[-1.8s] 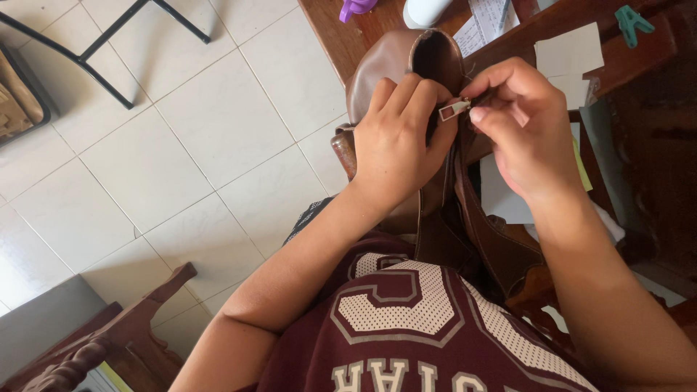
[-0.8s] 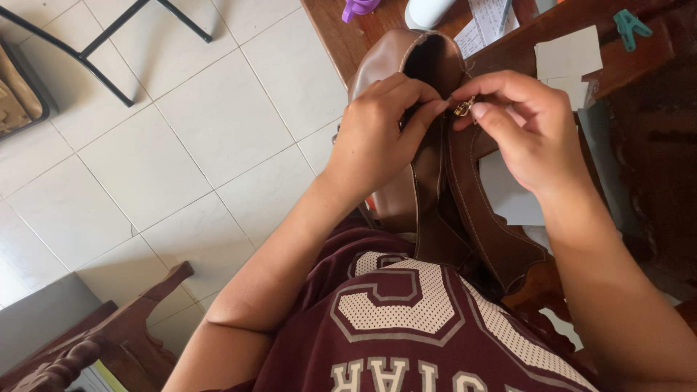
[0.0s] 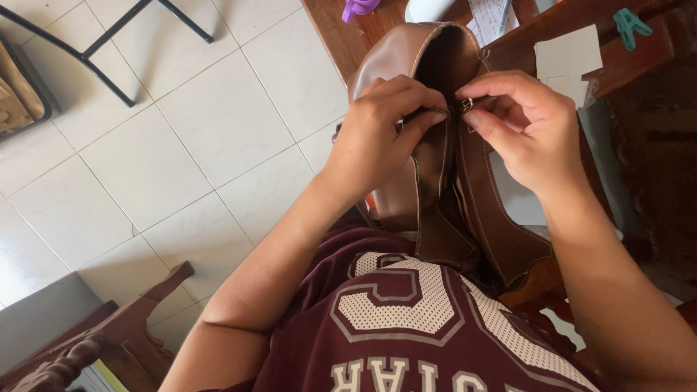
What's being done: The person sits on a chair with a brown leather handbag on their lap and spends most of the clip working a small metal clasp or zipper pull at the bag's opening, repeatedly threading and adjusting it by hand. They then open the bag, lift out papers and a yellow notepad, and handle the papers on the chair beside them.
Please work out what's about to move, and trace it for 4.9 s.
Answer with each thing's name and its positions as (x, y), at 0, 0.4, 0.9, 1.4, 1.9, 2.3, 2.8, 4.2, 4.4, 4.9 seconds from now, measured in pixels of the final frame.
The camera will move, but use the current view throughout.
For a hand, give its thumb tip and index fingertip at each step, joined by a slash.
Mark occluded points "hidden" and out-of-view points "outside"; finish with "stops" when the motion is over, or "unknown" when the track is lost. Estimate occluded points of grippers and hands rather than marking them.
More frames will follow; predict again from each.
left hand: (438, 116)/(443, 102) (444, 122)/(449, 109) (449, 126)/(453, 110) (449, 126)/(453, 110) (448, 124)/(452, 111) (448, 126)/(454, 115) (444, 132)/(449, 119) (442, 127)/(442, 120) (445, 133)/(446, 121) (455, 116)/(456, 108)
right hand: (469, 116)/(469, 93) (484, 109)/(494, 110) (481, 114)/(489, 112) (480, 114)/(487, 112) (477, 118)/(476, 116) (473, 127)/(480, 113) (462, 142)/(474, 110) (467, 114)/(468, 117) (475, 123)/(472, 117) (471, 95)/(478, 95)

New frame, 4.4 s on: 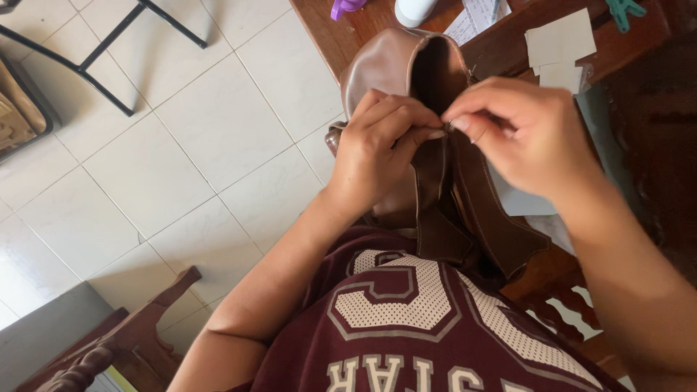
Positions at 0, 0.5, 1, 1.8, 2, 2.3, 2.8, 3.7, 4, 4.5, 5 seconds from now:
left hand: (433, 131)/(433, 120) (442, 114)/(442, 106) (442, 102)/(439, 97) (439, 97)/(435, 93) (433, 95)/(431, 93) (430, 96)/(428, 92) (430, 94)/(426, 93) (422, 93)/(418, 88) (433, 98)/(430, 91) (441, 101)/(437, 92) (445, 103)/(440, 92)
right hand: (463, 120)/(460, 114) (457, 92)/(464, 92) (454, 80)/(461, 84) (464, 79)/(474, 77) (461, 81)/(469, 79) (457, 84)/(468, 84) (459, 87)/(473, 86) (443, 71)/(451, 76) (448, 79)/(459, 73) (458, 82)/(461, 77) (461, 77)/(472, 71)

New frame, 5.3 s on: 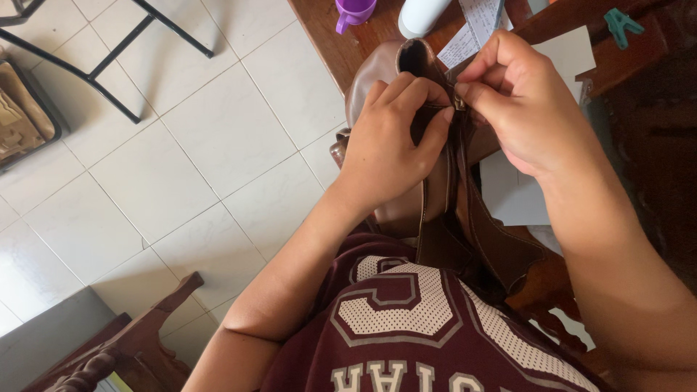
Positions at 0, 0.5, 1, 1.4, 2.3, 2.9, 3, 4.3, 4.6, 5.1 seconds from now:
brown leather handbag: (441, 180) (437, 178) (433, 181) (431, 182) (433, 182) (435, 192) (435, 193) (439, 213) stops
left hand: (446, 117)/(443, 104) (438, 119)/(435, 108) (430, 116)/(426, 103) (428, 118)/(424, 108) (425, 117)/(423, 116) (422, 120)/(420, 119) (420, 121)/(419, 118) (433, 120)/(429, 116) (442, 111)/(436, 104) (450, 128)/(445, 106)
right hand: (459, 87)/(469, 83) (455, 89)/(462, 83) (458, 97)/(469, 88) (455, 113)/(470, 106) (451, 114)/(464, 103) (445, 119)/(450, 109) (443, 118)/(450, 112) (450, 140)/(460, 116) (448, 139)/(461, 122) (452, 133)/(462, 120)

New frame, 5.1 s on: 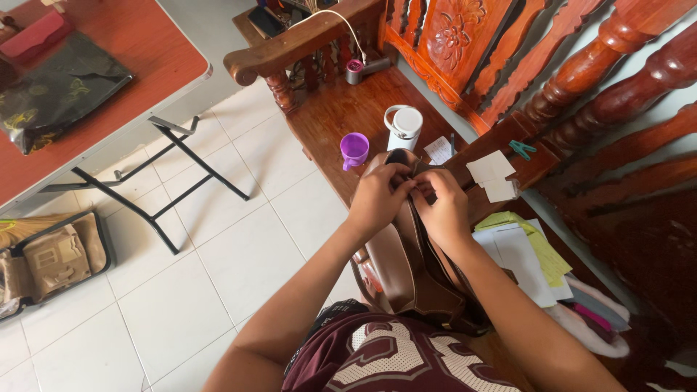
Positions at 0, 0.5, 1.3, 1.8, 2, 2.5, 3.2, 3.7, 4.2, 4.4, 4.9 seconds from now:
brown leather handbag: (414, 248) (414, 248) (423, 247) (426, 248) (427, 246) (422, 243) (399, 232) (407, 232) (409, 233) (416, 234) (415, 233)
left hand: (411, 185)/(406, 173) (408, 176)/(404, 173) (406, 176)/(401, 174) (406, 173)/(402, 173) (404, 172)/(400, 172) (404, 169)/(398, 170) (384, 159)/(381, 160) (379, 155)/(375, 155) (419, 227)/(410, 216) (436, 238)/(428, 233) (423, 220)/(420, 213)
right hand: (414, 190)/(418, 180) (414, 190)/(415, 179) (484, 228)/(466, 214) unknown

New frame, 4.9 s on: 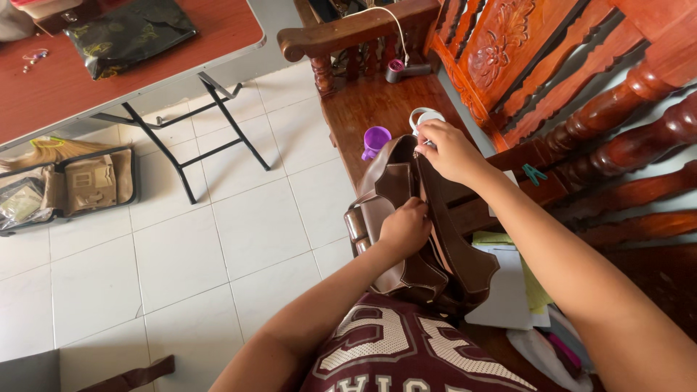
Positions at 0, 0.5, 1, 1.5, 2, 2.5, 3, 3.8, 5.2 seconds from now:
brown leather handbag: (418, 229) (416, 228) (415, 226) (415, 226) (415, 230) (423, 232) (429, 228) (432, 234) (433, 221)
left hand: (428, 219)/(427, 213) (415, 182)/(414, 180) (411, 164)/(412, 165) (411, 166)/(415, 168) (418, 171)/(416, 169) (423, 175)/(420, 172) (439, 197)/(428, 193) (421, 185)/(414, 170) (401, 190)/(401, 183)
right hand: (416, 149)/(420, 139) (420, 182)/(423, 176) (422, 186)/(424, 177) (427, 164)/(424, 149) (421, 164)/(423, 162) (431, 181)/(423, 163) (441, 179)/(438, 173) (438, 173)/(435, 168) (446, 181)/(438, 174)

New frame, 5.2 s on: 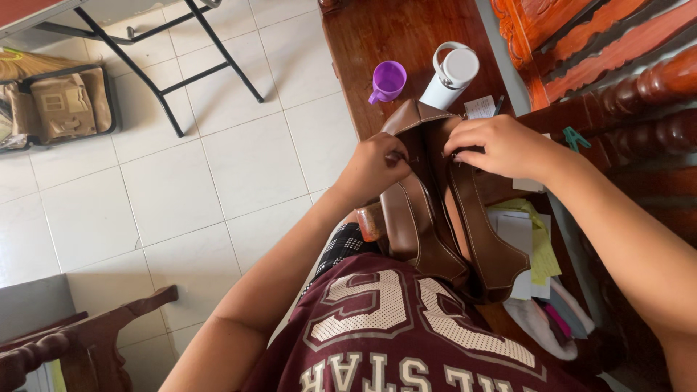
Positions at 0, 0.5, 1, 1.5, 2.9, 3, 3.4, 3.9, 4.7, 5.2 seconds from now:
brown leather handbag: (438, 205) (435, 203) (441, 207) (448, 207) (495, 319) (506, 334) outside outside outside outside
left hand: (404, 166)/(404, 158) (403, 163)/(411, 151) (422, 185)/(417, 170) (445, 203)/(422, 209) (399, 282)/(399, 271) (409, 297)/(411, 278) (440, 336)/(438, 331) (437, 351)/(432, 331) (465, 362)/(460, 345) (435, 375)/(442, 359)
right hand: (458, 159)/(449, 149) (459, 146)/(455, 137) (459, 148)/(455, 135) (484, 168)/(506, 147) (633, 350)/(650, 360) (645, 372)/(663, 376) outside outside outside outside/(533, 374)

